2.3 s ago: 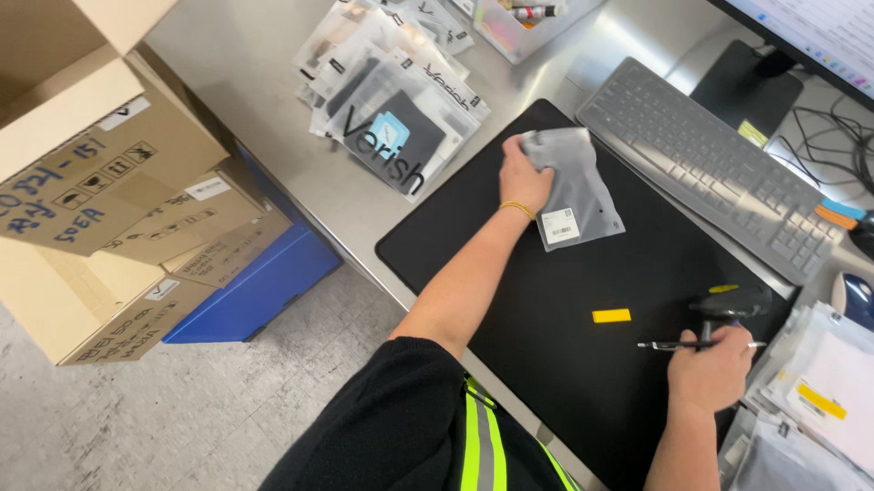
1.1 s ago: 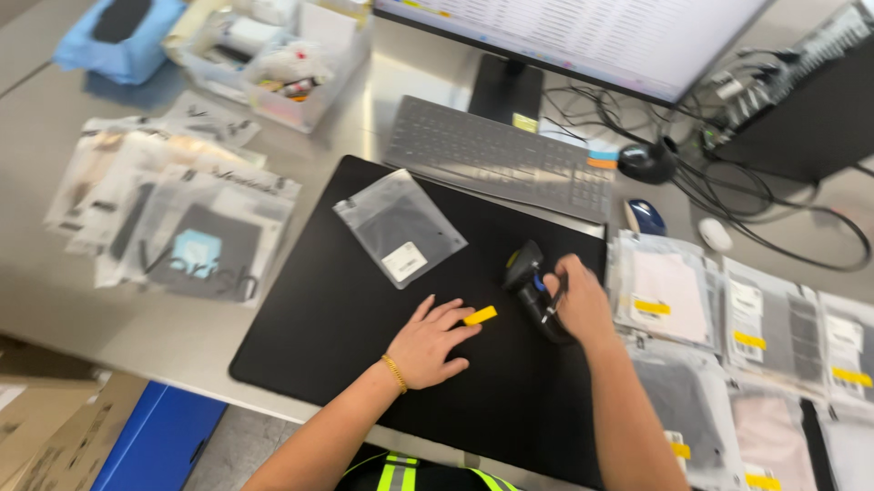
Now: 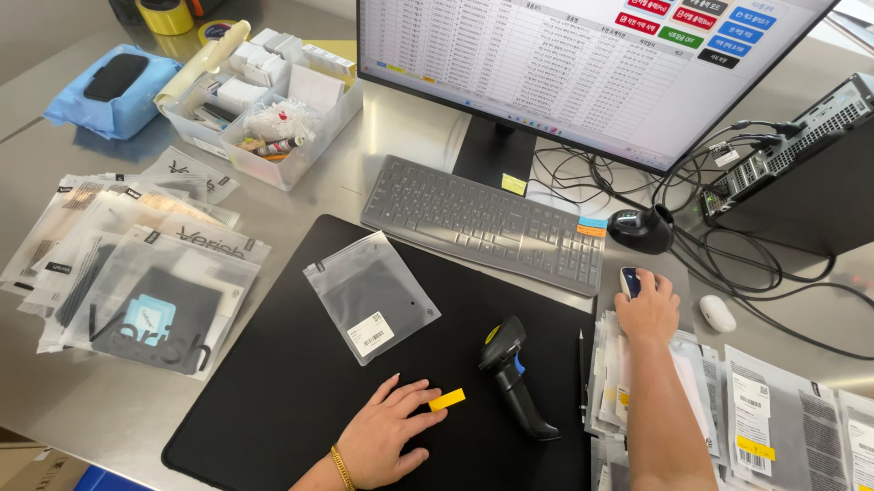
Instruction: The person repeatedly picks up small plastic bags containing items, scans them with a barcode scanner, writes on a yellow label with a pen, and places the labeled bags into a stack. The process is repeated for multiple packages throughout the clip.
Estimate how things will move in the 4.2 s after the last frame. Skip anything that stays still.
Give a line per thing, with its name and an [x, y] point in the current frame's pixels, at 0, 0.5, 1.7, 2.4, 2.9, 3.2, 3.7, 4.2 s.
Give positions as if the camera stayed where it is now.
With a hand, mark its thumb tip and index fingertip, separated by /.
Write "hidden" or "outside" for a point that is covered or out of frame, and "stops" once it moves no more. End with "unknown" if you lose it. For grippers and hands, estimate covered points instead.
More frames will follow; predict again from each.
black pen: [582, 371] [582, 371] [582, 371] [582, 371] [582, 371] [584, 330] [505, 430] [506, 400]
left hand: [424, 457]/[443, 416] [422, 457]/[441, 418] [426, 460]/[445, 421] [432, 450]/[450, 411] [392, 466]/[410, 422] [411, 459]/[428, 418] [417, 447]/[438, 405] [422, 447]/[441, 406]
right hand: [624, 297]/[639, 272] [625, 302]/[639, 274] [625, 299]/[644, 277] [589, 290]/[609, 258] [624, 318]/[626, 309] [596, 343]/[602, 333] [481, 388]/[447, 404] [457, 391]/[461, 396]

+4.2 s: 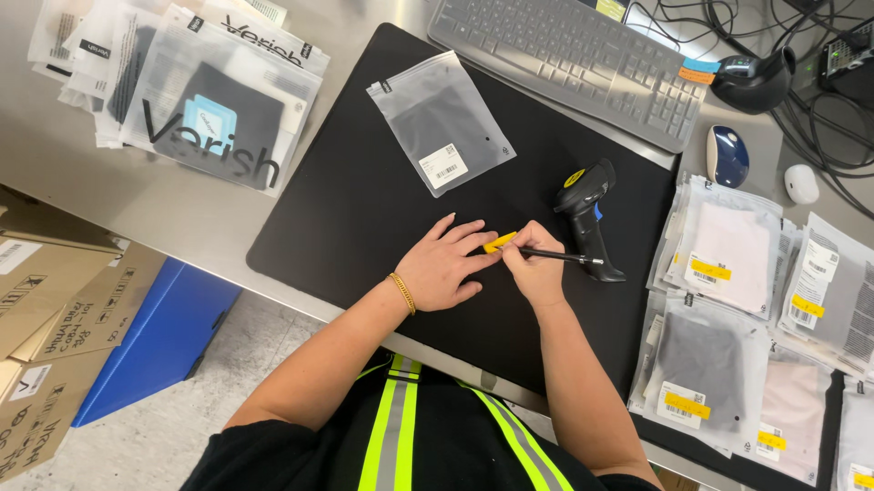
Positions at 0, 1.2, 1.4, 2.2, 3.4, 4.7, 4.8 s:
black pen: [560, 255] [555, 260] [550, 267] [556, 259] [568, 262] [483, 164] [476, 163]
yellow sticky label: [500, 243] [500, 243] [500, 243] [500, 243] [500, 243] [449, 159] [447, 160]
left hand: [476, 290]/[500, 255] [476, 293]/[499, 258] [474, 296]/[496, 261] [479, 293]/[503, 259] [479, 295]/[504, 260] [471, 229]/[463, 198] [461, 214]/[450, 182]
right hand: [508, 243]/[513, 248] [521, 229]/[526, 234] [510, 240]/[508, 236] [514, 248]/[520, 253] [523, 247]/[529, 253] [459, 150]/[466, 143] [456, 149]/[469, 140]

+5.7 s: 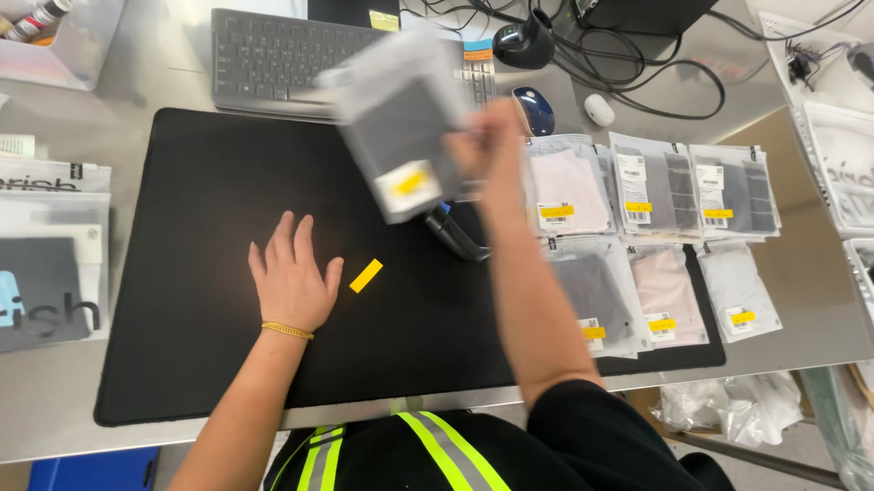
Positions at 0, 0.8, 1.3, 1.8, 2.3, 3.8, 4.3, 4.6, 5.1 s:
small frosted bag with dark item and square barcode label: [400, 125] [547, 202] [562, 193] [552, 205] stops
frosted Verish bag with blue sticker and long barcode label: [34, 270] [34, 270] [30, 282] [145, 247] [275, 207] [242, 215] stops
black handheld barcode scanner: [448, 229] [448, 229] [448, 229] [448, 229] [430, 200] [364, 227] [434, 223] stops
black pen: [481, 153] [515, 261] [567, 270] [509, 251] [451, 233] [398, 260] [438, 287] [426, 272] [428, 260]
yellow sticky label: [411, 181] [556, 235] [563, 219] [551, 231] stops
left hand: [339, 263]/[307, 221] [265, 268]/[221, 231] [42, 296]/[19, 322] unknown
right hand: [452, 141]/[475, 126] [505, 237]/[524, 239] [580, 244]/[578, 232] [574, 245]/[575, 212] [439, 236]/[461, 219] [372, 250]/[394, 235] [407, 260]/[391, 248] [376, 266]/[371, 271] [383, 265]/[388, 265]

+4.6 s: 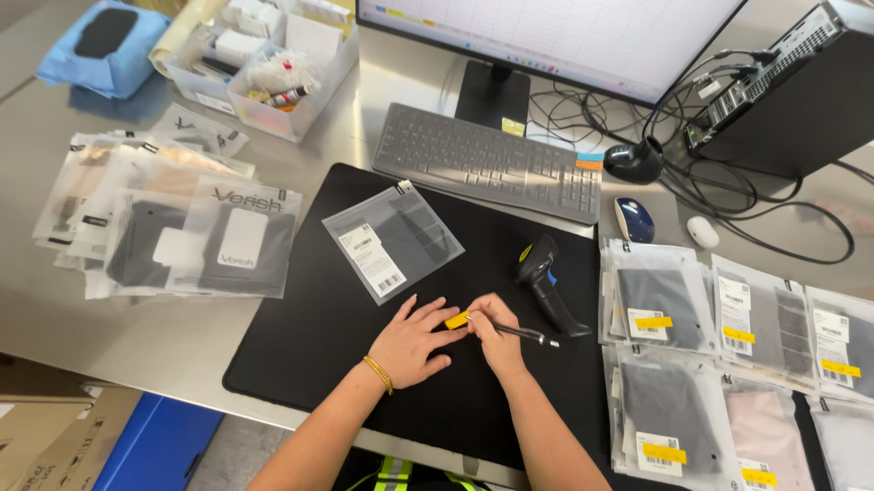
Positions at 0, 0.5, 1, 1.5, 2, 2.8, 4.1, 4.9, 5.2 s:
frosted Verish bag with blue sticker and long barcode label: [393, 241] [393, 241] [393, 241] [393, 241] [393, 241] [393, 241] [393, 241] [379, 243] [440, 213]
black pen: [519, 331] [522, 321] [517, 323] [520, 321] [527, 322] [533, 319] [454, 276] [428, 242] [481, 255]
yellow sticky label: [457, 321] [457, 321] [457, 321] [457, 321] [457, 321] [457, 321] [413, 270] [385, 276] [430, 252]
left hand: [446, 364]/[464, 332] [452, 365]/[470, 328] [455, 364]/[471, 329] [453, 364]/[471, 329] [454, 365]/[470, 330] [453, 365]/[469, 331] [453, 356]/[456, 324] [430, 323]/[405, 287] [420, 311]/[393, 272]
right hand: [475, 314]/[470, 317] [481, 315]/[485, 317] [475, 321]/[483, 327] [479, 317]/[486, 323] [483, 316]/[490, 323] [491, 311]/[499, 318] [431, 259]/[444, 254] [424, 238]/[444, 228] [484, 225]/[501, 223]

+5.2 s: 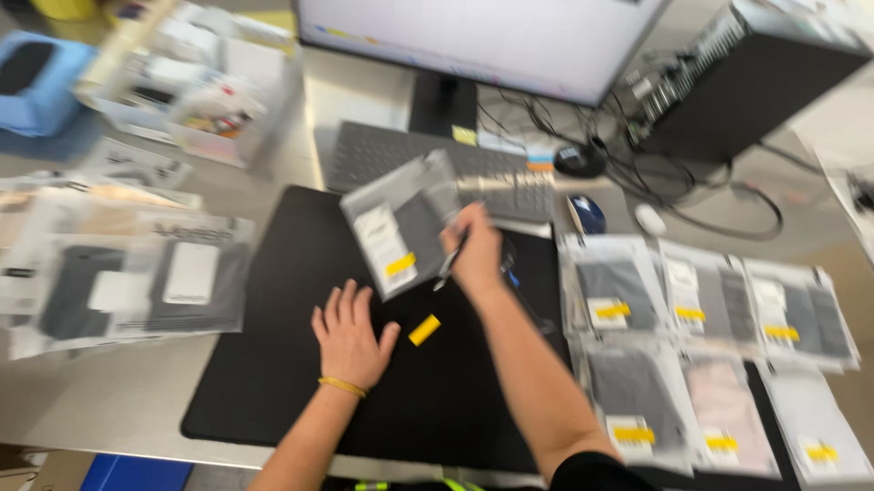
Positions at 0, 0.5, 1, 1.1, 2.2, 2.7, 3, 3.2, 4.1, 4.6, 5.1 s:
frosted Verish bag with blue sticker and long barcode label: [406, 225] [626, 267] [617, 292] stops
small frosted Verish bag with dark item and white card: [188, 274] [188, 274] [188, 274] [188, 274] [369, 262] [361, 273] stops
black handheld barcode scanner: [515, 277] [515, 277] [515, 277] [501, 274] [489, 293] [414, 325] [507, 283] [509, 293] [519, 291] stops
black pen: [451, 262] [672, 289] [495, 318] [500, 315] [521, 320] [455, 330] [504, 314] [502, 320] [503, 344] stops
yellow sticky label: [400, 265] [602, 291] [605, 309] stops
left hand: [395, 325]/[364, 288] [391, 319]/[367, 285] [381, 305]/[348, 271] [359, 297]/[323, 268] [347, 339]/[347, 308] [405, 392]/[421, 358] [431, 394]/[443, 357] [431, 396]/[444, 356] [430, 389]/[448, 350] stops
right hand: [451, 232]/[467, 229] [659, 285]/[697, 284] [488, 311]/[512, 302] [489, 308]/[510, 301] [490, 301]/[509, 299] [427, 326]/[443, 320] [496, 307]/[515, 297] [495, 308]/[516, 302] [459, 332]/[466, 338] stops

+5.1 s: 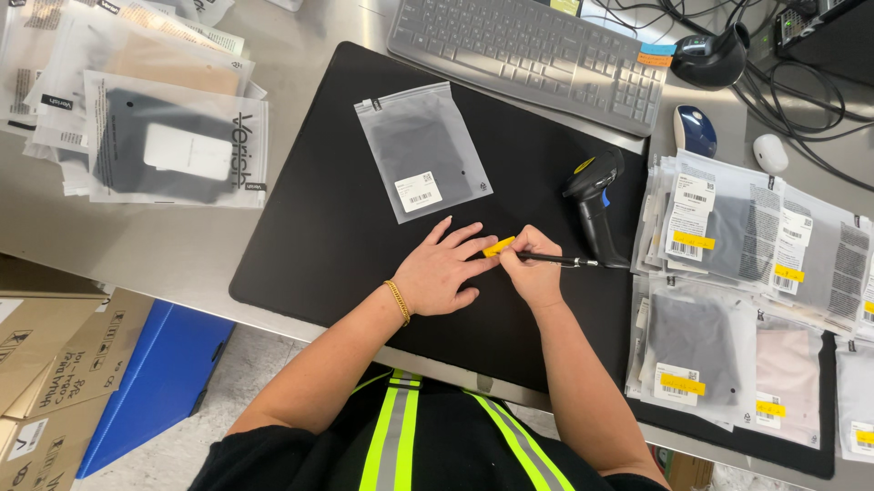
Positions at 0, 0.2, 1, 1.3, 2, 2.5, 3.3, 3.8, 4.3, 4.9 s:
black pen: [550, 259] [551, 257] [549, 271] [556, 258] [551, 261] [553, 258] [531, 294] [548, 278] [518, 267] [492, 199]
yellow sticky label: [498, 247] [498, 247] [498, 247] [498, 247] [498, 247] [498, 247] [498, 247] [484, 250] [480, 250] [432, 198]
right hand: [508, 245]/[514, 253] [507, 245]/[514, 253] [504, 243]/[507, 241] [509, 243]/[517, 250] [507, 248]/[515, 255] [513, 242]/[521, 251] [517, 246]/[510, 241] [536, 236]/[525, 251] [507, 236]/[522, 236] [466, 189]/[491, 182]

